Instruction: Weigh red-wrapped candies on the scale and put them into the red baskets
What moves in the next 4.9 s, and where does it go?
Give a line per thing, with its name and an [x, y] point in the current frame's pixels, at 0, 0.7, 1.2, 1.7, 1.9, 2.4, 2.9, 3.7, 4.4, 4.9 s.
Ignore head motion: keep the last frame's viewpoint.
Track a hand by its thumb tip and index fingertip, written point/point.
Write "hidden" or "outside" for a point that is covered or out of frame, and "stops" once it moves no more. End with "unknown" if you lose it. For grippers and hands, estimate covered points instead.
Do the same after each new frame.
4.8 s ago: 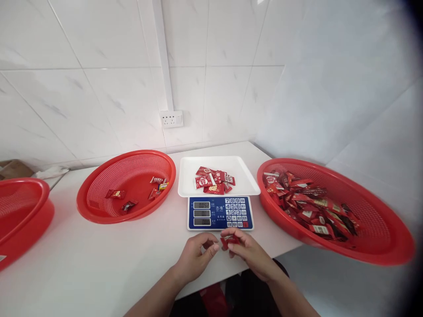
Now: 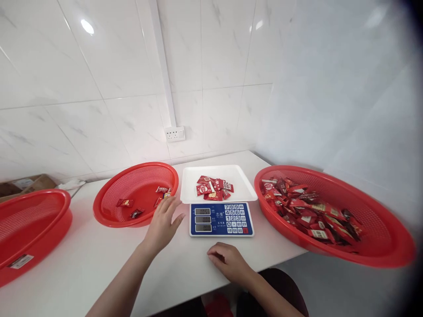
red candy packet with cartoon face: [204, 188] [205, 188] [206, 230] [212, 256] [214, 252] [209, 249] [211, 256] [214, 260] stops
left hand: [181, 213]/[181, 203] [204, 192]/[206, 185] [203, 235]/[206, 222] [211, 267]/[217, 244] [214, 264]/[216, 240] [213, 247]/[214, 243] [216, 254]/[214, 250] [218, 259]/[216, 256] stops
right hand: [212, 253]/[208, 257] [214, 253]/[209, 254] [213, 255]/[210, 249] [212, 257]/[212, 258] [213, 255]/[212, 258] [274, 211]/[267, 206] [311, 186]/[307, 182] [300, 193]/[301, 199] [320, 224]/[313, 224] [316, 207]/[310, 207]

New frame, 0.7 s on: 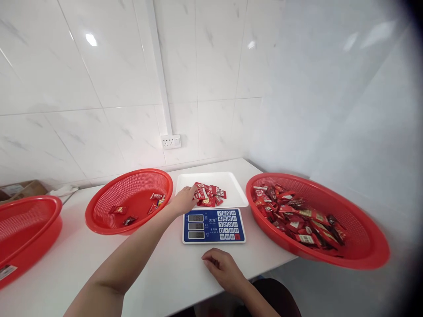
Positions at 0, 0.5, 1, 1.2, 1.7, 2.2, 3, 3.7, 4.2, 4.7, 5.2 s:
red candy packet with cartoon face: [199, 195] [199, 236] [204, 262] [206, 259] [201, 255] [203, 262] [205, 266] stops
left hand: [197, 198]/[200, 191] [196, 240]/[199, 228] [203, 274]/[210, 250] [206, 271]/[208, 246] [205, 253]/[206, 249] [208, 259]/[206, 256] [209, 265]/[207, 262] stops
right hand: [206, 260]/[202, 261] [205, 261]/[202, 256] [204, 263]/[204, 265] [205, 262]/[204, 265] [263, 216]/[257, 211] [297, 192]/[293, 189] [287, 199]/[288, 205] [307, 229]/[301, 230] [302, 212]/[297, 213] [309, 225]/[303, 224] [306, 240]/[300, 236]

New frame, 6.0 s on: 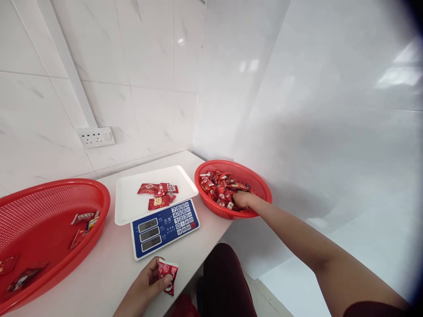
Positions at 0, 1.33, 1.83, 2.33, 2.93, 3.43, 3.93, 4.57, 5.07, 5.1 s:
left hand: [173, 272]/[169, 273] [173, 273]/[170, 273] [173, 273]/[170, 273] [172, 271]/[170, 270] [172, 269]/[171, 268] [172, 271]/[169, 270] [171, 269]/[172, 266] stops
right hand: [232, 205]/[232, 202] [224, 199]/[223, 198] [239, 184]/[233, 182] [232, 182]/[230, 182] [208, 196]/[202, 185] [227, 193]/[225, 197] [214, 196]/[217, 199] [220, 194]/[218, 197] [215, 194]/[211, 188] [216, 194]/[211, 188]

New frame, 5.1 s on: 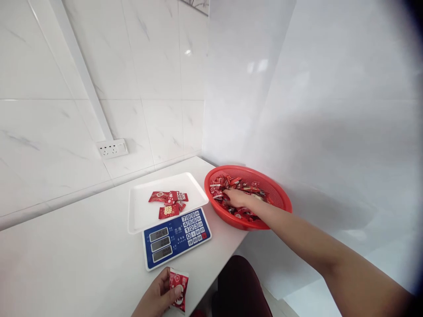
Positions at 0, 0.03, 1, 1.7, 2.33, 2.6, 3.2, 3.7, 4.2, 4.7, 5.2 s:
red candy packet with cartoon face: [178, 290] [178, 290] [178, 290] [179, 290] [185, 280] [190, 276] [198, 273] stops
long red candy with white logo: [159, 196] [159, 196] [159, 196] [159, 196] [159, 196] [159, 196] [159, 196] [164, 196] [159, 194] [119, 186] [103, 232]
red candy with gold lettering: hidden hidden hidden [172, 199] [60, 276] stops
red plastic basket with sticker: hidden hidden outside outside outside outside [43, 272] [44, 267] stops
left hand: [181, 285]/[182, 279] [181, 285]/[182, 279] [181, 285]/[181, 280] [182, 288]/[178, 283] [190, 290]/[184, 278] [155, 279]/[147, 257] [115, 260]/[108, 253] [166, 198]/[164, 192] [160, 195]/[156, 190] [130, 189]/[118, 189] [169, 202]/[171, 190]

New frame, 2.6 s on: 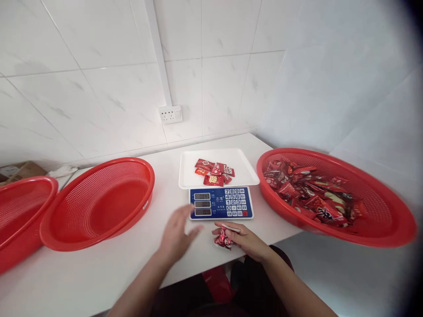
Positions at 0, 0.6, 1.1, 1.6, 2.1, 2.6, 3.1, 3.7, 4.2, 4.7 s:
red candy with black-lettered white label: [229, 170] [229, 170] [229, 170] [229, 170] [229, 170] [229, 170] [217, 158] [151, 194] stops
small red candy: [227, 179] [227, 179] [227, 179] [227, 179] [227, 179] [227, 179] [227, 179] [227, 179] [225, 176] [215, 170]
red candy packet with cartoon face: [224, 237] [237, 238] [239, 247] [242, 248] [243, 245] [242, 243] [247, 245] [254, 204] [227, 196] [201, 188]
long red candy with white logo: [204, 165] [204, 165] [209, 164] [205, 161] [174, 147] [162, 178] stops
red candy with pale yellow label: [213, 180] [213, 180] [213, 180] [213, 180] [213, 180] [213, 180] [213, 180] [213, 181] [207, 173] [200, 173]
red candy with white print: [218, 168] [218, 168] [218, 168] [218, 168] [218, 168] [221, 168] [212, 157] [126, 189] stops
red plastic basket with sticker: [100, 202] [132, 191] stops
left hand: [197, 225]/[192, 208] [170, 200]/[165, 194] [212, 167]/[211, 161] [206, 162]/[203, 157] [183, 151]/[173, 149] [216, 171]/[219, 160] [215, 158]/[216, 156] [216, 189]/[217, 174] [211, 170]/[215, 168] [207, 164]/[210, 169]
right hand: [226, 231]/[215, 223] [232, 229]/[222, 226] [233, 229]/[223, 226] [235, 229]/[224, 226] [235, 228]/[224, 225] [234, 228]/[223, 225] [237, 228]/[225, 225] [231, 196]/[227, 193] [223, 179]/[225, 179] [205, 174]/[202, 169]

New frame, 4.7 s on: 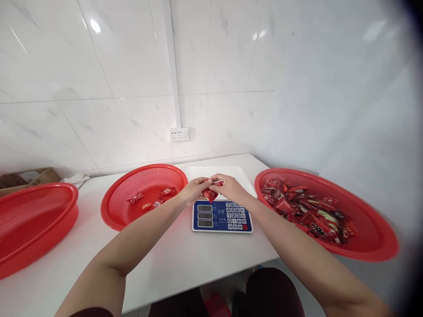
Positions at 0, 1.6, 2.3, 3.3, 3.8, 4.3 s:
red candy packet with cartoon face: [210, 193] [219, 180] stops
right hand: [210, 186]/[208, 181] [285, 201]/[278, 191] [231, 183]/[230, 174] [302, 196]/[296, 192] unknown

